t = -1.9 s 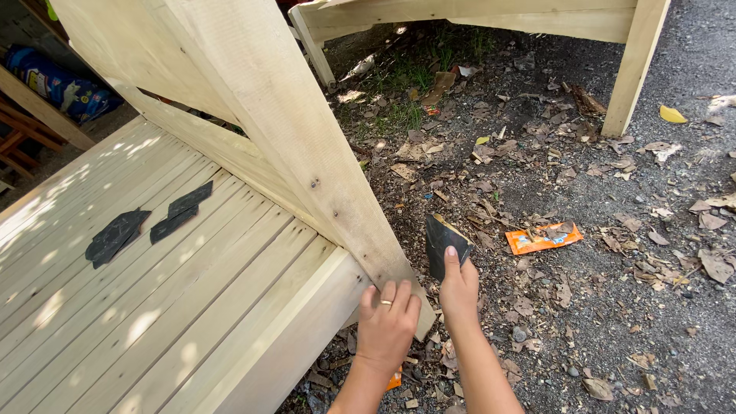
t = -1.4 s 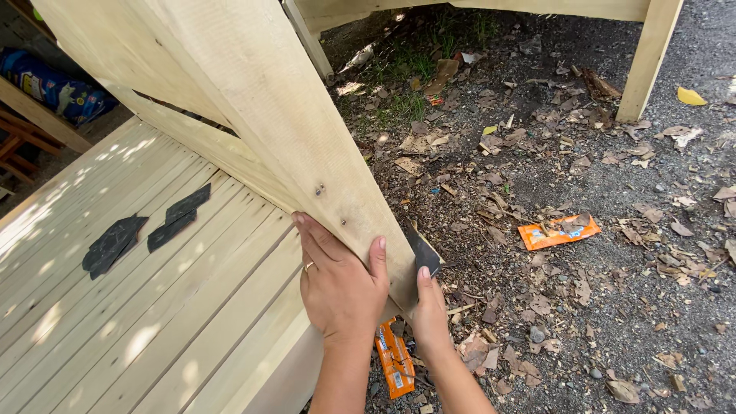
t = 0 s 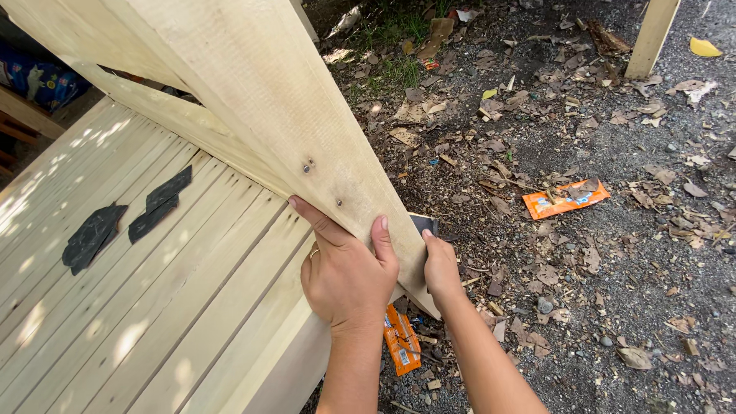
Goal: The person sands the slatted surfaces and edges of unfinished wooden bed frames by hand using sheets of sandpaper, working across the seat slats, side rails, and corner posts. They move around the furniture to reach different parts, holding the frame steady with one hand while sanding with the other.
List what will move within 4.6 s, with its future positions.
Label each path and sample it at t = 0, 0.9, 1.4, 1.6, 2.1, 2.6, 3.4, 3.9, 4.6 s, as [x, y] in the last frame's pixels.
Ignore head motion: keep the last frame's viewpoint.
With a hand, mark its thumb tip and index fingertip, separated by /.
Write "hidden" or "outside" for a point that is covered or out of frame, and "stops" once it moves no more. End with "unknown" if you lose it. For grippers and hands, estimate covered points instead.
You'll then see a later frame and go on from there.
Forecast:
black sandpaper sheet: [423, 228] [422, 225] [430, 223] [431, 194] [439, 201] [468, 268] [417, 268] [418, 270] [424, 278]
left hand: [382, 219]/[289, 204] [381, 220]/[288, 205] [380, 208]/[288, 192] [382, 202]/[295, 180] [375, 208]/[329, 162] [431, 207]/[417, 192] [410, 256]/[400, 254] [406, 258]/[397, 255] [413, 268]/[405, 266]
right hand: [429, 232]/[417, 253] [432, 249]/[412, 254] [432, 233]/[415, 242] [433, 217]/[417, 231] [435, 194]/[440, 220] [440, 221]/[441, 223] [422, 206]/[430, 196] [432, 211]/[428, 201] [434, 223]/[437, 216]

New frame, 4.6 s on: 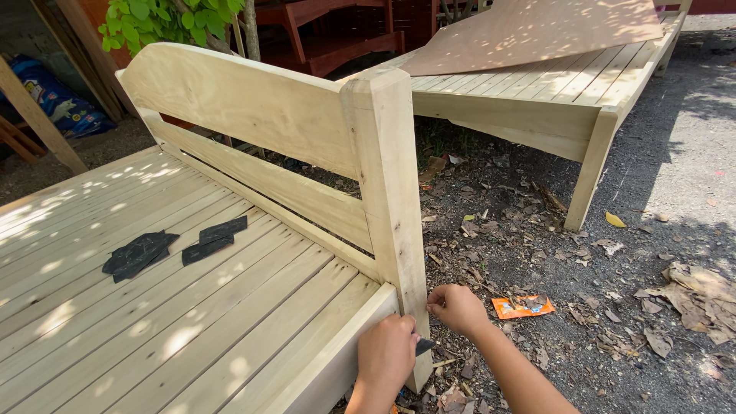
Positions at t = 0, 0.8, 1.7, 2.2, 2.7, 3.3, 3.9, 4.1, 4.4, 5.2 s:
black sandpaper sheet: [423, 346] [424, 330] [430, 329] [432, 331] [429, 328] [430, 334] [431, 337] [428, 336] [425, 336] [423, 334]
left hand: [416, 337]/[410, 334] [417, 326]/[410, 327] [422, 325]/[417, 322] [423, 324]/[418, 322] [423, 322]/[416, 322] [423, 326]/[415, 323] [423, 330]/[418, 324] [421, 330]/[415, 326] [417, 329]/[412, 322] [415, 327]/[407, 324]
right hand: [429, 310]/[431, 305] [430, 308]/[433, 311] [447, 312]/[451, 314] [443, 312]/[450, 314] [434, 318]/[425, 310] [429, 311]/[425, 309] [431, 317]/[423, 315] [429, 316]/[420, 309] [429, 314]/[424, 310] [428, 310]/[430, 310]

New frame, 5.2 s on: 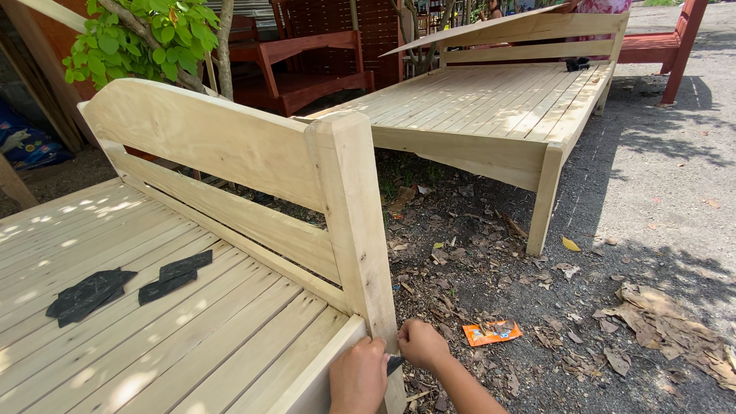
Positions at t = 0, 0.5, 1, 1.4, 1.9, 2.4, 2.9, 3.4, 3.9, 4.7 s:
black sandpaper sheet: [394, 363] [396, 361] [392, 359] [392, 358] [392, 358] [395, 355] [401, 336] [416, 344] [411, 323] hidden
left hand: [387, 357]/[379, 355] [388, 355]/[381, 353] [385, 351]/[379, 353] [386, 352]/[379, 351] [384, 353]/[378, 353] [388, 347]/[381, 347] [383, 309]/[375, 314] [373, 302]/[368, 308] [362, 305]/[332, 285] [368, 333]/[317, 287]
right hand: [400, 339]/[402, 338] [403, 341]/[403, 343] [408, 336]/[412, 332] [399, 338]/[401, 337] [410, 343]/[410, 344] [401, 340]/[402, 338] [410, 296]/[409, 311] [422, 312]/[413, 313] [418, 334]/[410, 316] [390, 359]/[387, 321]

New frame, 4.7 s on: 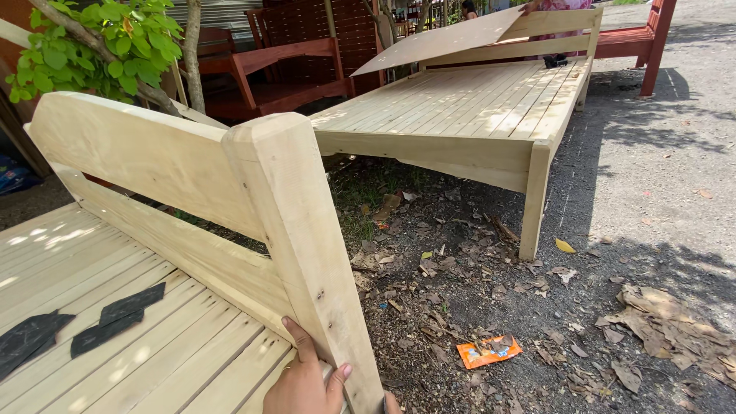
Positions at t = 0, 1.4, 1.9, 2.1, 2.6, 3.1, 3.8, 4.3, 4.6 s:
black sandpaper sheet: hidden [382, 388] [380, 381] [379, 370] [380, 364] [384, 366] [380, 373] [384, 370] [384, 368]
right hand: [376, 389]/[371, 345] outside/[375, 358] [378, 405]/[376, 349] [376, 397]/[370, 341] [377, 395]/[379, 336] [377, 385]/[379, 332] [375, 391]/[374, 335] [390, 387]/[383, 345] [388, 385]/[381, 344]

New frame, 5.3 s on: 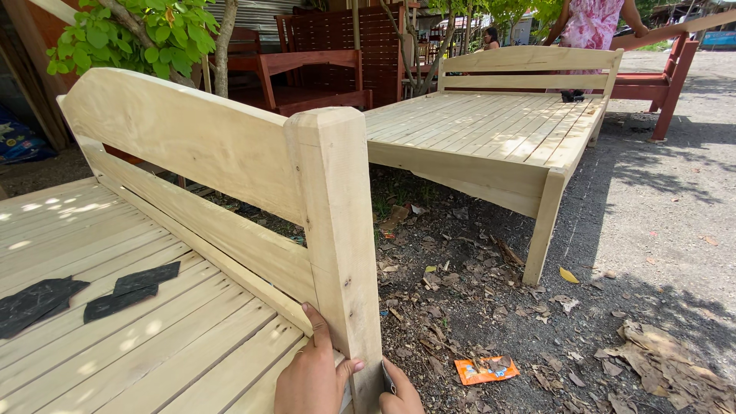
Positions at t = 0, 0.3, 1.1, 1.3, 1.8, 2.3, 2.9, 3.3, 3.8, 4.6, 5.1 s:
black sandpaper sheet: [388, 380] [393, 382] [385, 374] [379, 372] [379, 374] [375, 380] [376, 381] [370, 388] [372, 387] [373, 386] [378, 388]
right hand: [387, 392]/[380, 353] [397, 389]/[385, 357] [376, 385]/[371, 347] [369, 384]/[373, 340] [372, 397]/[371, 339] [367, 402]/[374, 337] [368, 400]/[374, 337] [355, 377]/[377, 335] [351, 381]/[378, 334] [354, 379]/[376, 335] [371, 399]/[373, 347]

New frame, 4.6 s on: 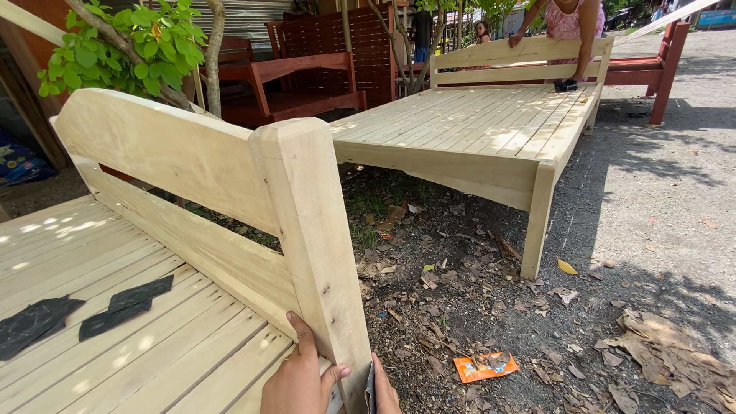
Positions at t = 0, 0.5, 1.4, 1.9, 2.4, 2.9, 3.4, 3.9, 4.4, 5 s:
black sandpaper sheet: [371, 389] [377, 391] [378, 364] [378, 385] [380, 397] [381, 409] [377, 387] [377, 362] [377, 386] [374, 385]
right hand: [352, 383]/[372, 338] [370, 402]/[370, 350] [372, 408]/[367, 342] [369, 411]/[364, 349] [366, 407]/[361, 349] [369, 408]/[363, 351] [369, 409]/[365, 348] [370, 411]/[365, 346] [367, 411]/[363, 340] [365, 412]/[368, 347]

